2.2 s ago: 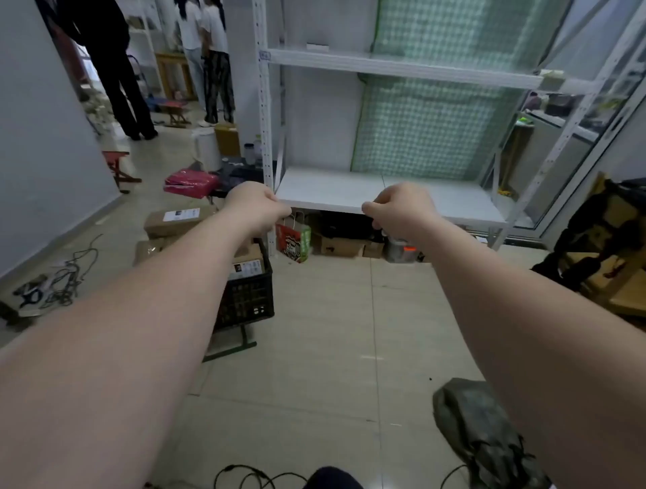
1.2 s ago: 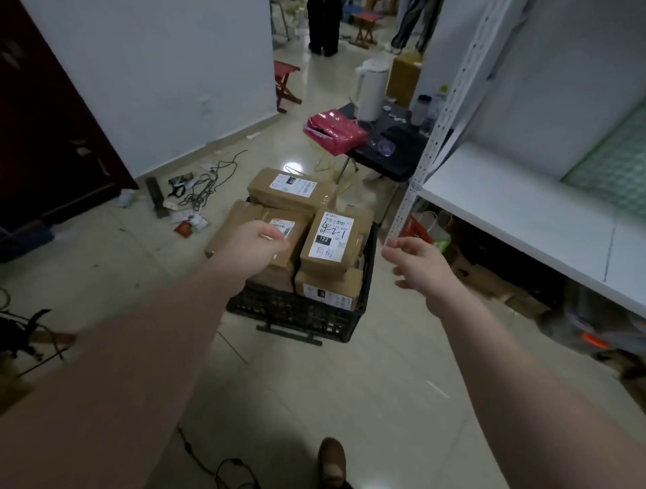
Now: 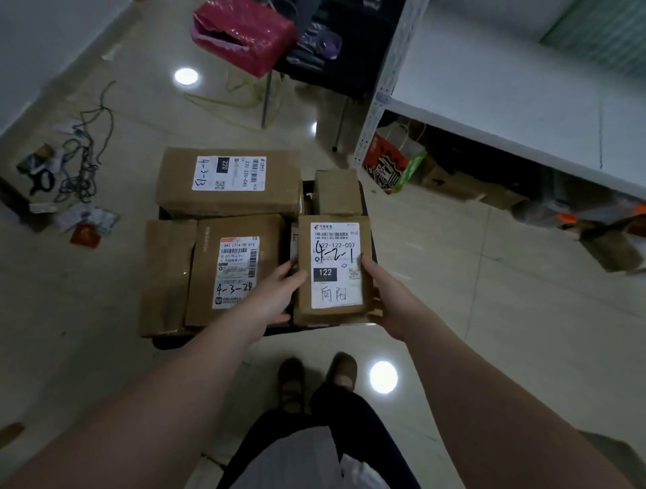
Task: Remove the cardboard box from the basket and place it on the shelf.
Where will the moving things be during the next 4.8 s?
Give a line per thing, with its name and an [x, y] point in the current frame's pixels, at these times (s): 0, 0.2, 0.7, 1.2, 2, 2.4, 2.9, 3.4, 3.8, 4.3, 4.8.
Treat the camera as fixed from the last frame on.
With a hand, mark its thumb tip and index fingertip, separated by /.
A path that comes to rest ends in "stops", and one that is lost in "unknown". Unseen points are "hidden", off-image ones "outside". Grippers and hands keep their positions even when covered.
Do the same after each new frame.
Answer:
small cardboard box marked 4-2-1: [334, 264] [340, 255] [436, 195] [631, 146] hidden hidden outside outside outside outside outside
left hand: [311, 267]/[297, 255] [316, 251]/[305, 240] [415, 207]/[392, 168] [616, 127]/[621, 83] unknown
right hand: [357, 258]/[347, 274] [360, 251]/[341, 267] [468, 201]/[422, 211] outside/[634, 134] unknown

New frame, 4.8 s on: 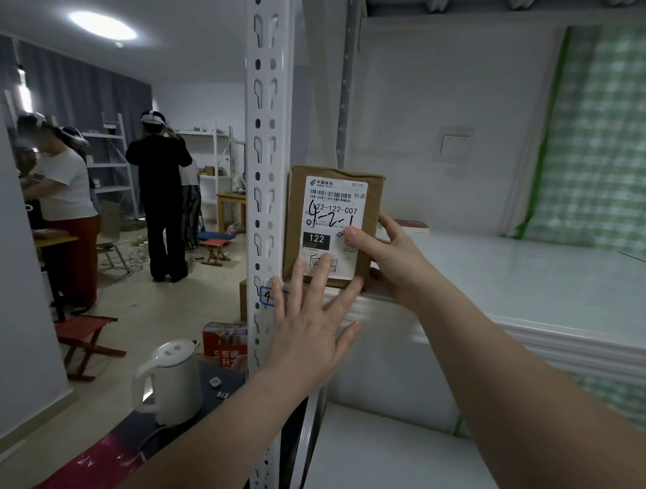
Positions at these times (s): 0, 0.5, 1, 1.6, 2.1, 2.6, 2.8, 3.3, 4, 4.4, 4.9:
small cardboard box marked 4-2-1: [332, 226] [330, 227] [324, 241] [324, 241] [324, 241] [324, 241] [324, 241] [324, 241] [324, 241] [324, 241] hidden
left hand: [357, 313]/[353, 274] [351, 322]/[349, 280] [318, 361]/[315, 326] unknown
right hand: [339, 235]/[365, 212] [338, 241]/[364, 215] [366, 252]/[367, 256] outside unknown

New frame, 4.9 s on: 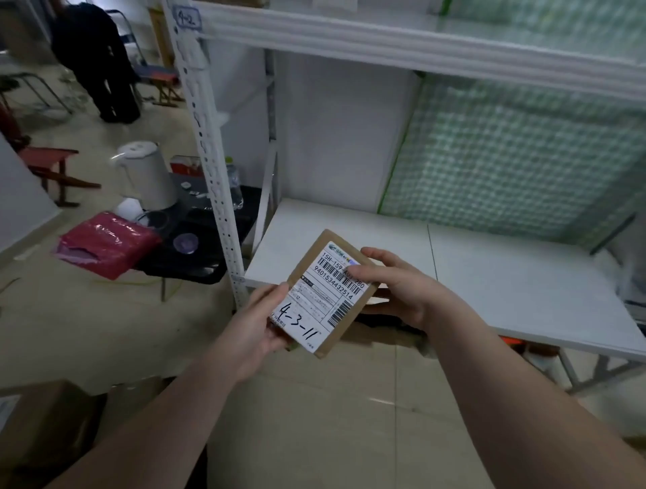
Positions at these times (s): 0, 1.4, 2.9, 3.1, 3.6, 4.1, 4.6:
small cardboard box marked 4-3-11: [325, 293] [259, 254] stops
left hand: [289, 288]/[296, 287] [262, 281]/[257, 279] [263, 286]/[261, 283] [250, 292]/[250, 288] [165, 384]/[169, 373] outside outside
right hand: [347, 274]/[356, 253] [258, 259]/[268, 234] [275, 282]/[284, 273] [264, 298]/[265, 298] [189, 365]/[185, 364] outside outside

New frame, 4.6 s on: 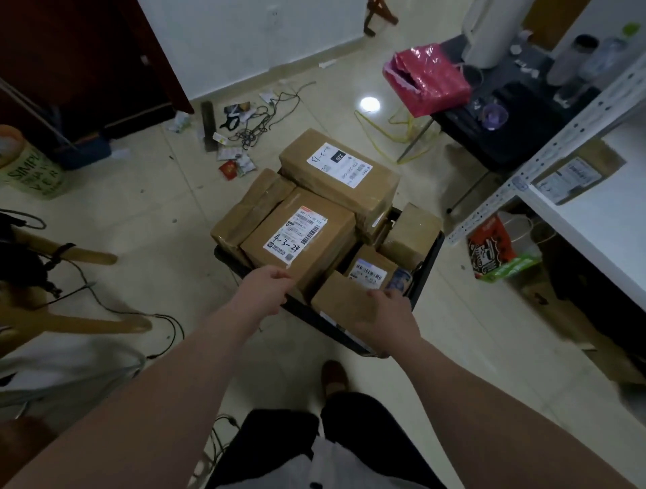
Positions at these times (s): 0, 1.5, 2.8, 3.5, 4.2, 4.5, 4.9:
narrow cardboard box marked 4-3-5: [348, 308] outside outside outside outside [632, 197] [622, 195]
left hand: [291, 279]/[293, 274] [516, 441]/[505, 405] outside/[630, 458] [617, 250]/[638, 244] [608, 221]/[598, 219] [591, 220]/[573, 210] [588, 224]/[569, 216]
right hand: [352, 320]/[369, 289] outside outside outside outside [634, 200]/outside [609, 212]/outside

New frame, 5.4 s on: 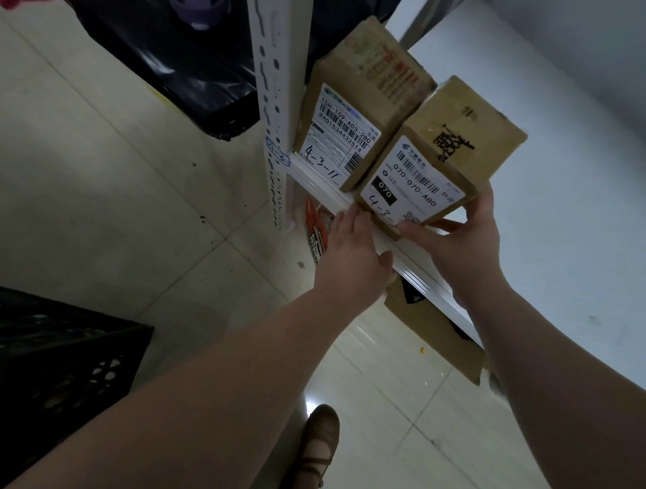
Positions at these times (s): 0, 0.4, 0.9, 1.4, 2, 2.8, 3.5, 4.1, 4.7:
narrow cardboard box marked 4-3-5: [439, 159] [436, 155] [427, 157] [419, 160] [427, 158] [410, 185] stops
left hand: [385, 253]/[368, 218] [380, 251]/[362, 209] [365, 270]/[371, 259] [343, 256]/[348, 249] [337, 273]/[339, 265] unknown
right hand: [395, 224]/[459, 168] [391, 221]/[444, 169] [402, 254]/[455, 215] [452, 185]/[522, 96] [463, 195]/[543, 93] unknown

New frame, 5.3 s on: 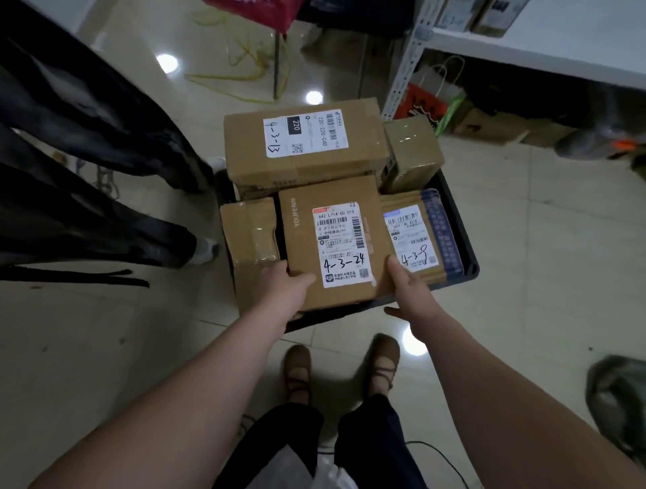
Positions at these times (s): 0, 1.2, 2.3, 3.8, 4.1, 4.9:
large cardboard box marked 4-3-24: [335, 242] [550, 233] hidden hidden hidden outside
left hand: [311, 272]/[306, 263] [552, 226]/[484, 226] unknown
right hand: [390, 256]/[386, 258] outside/[562, 267] unknown

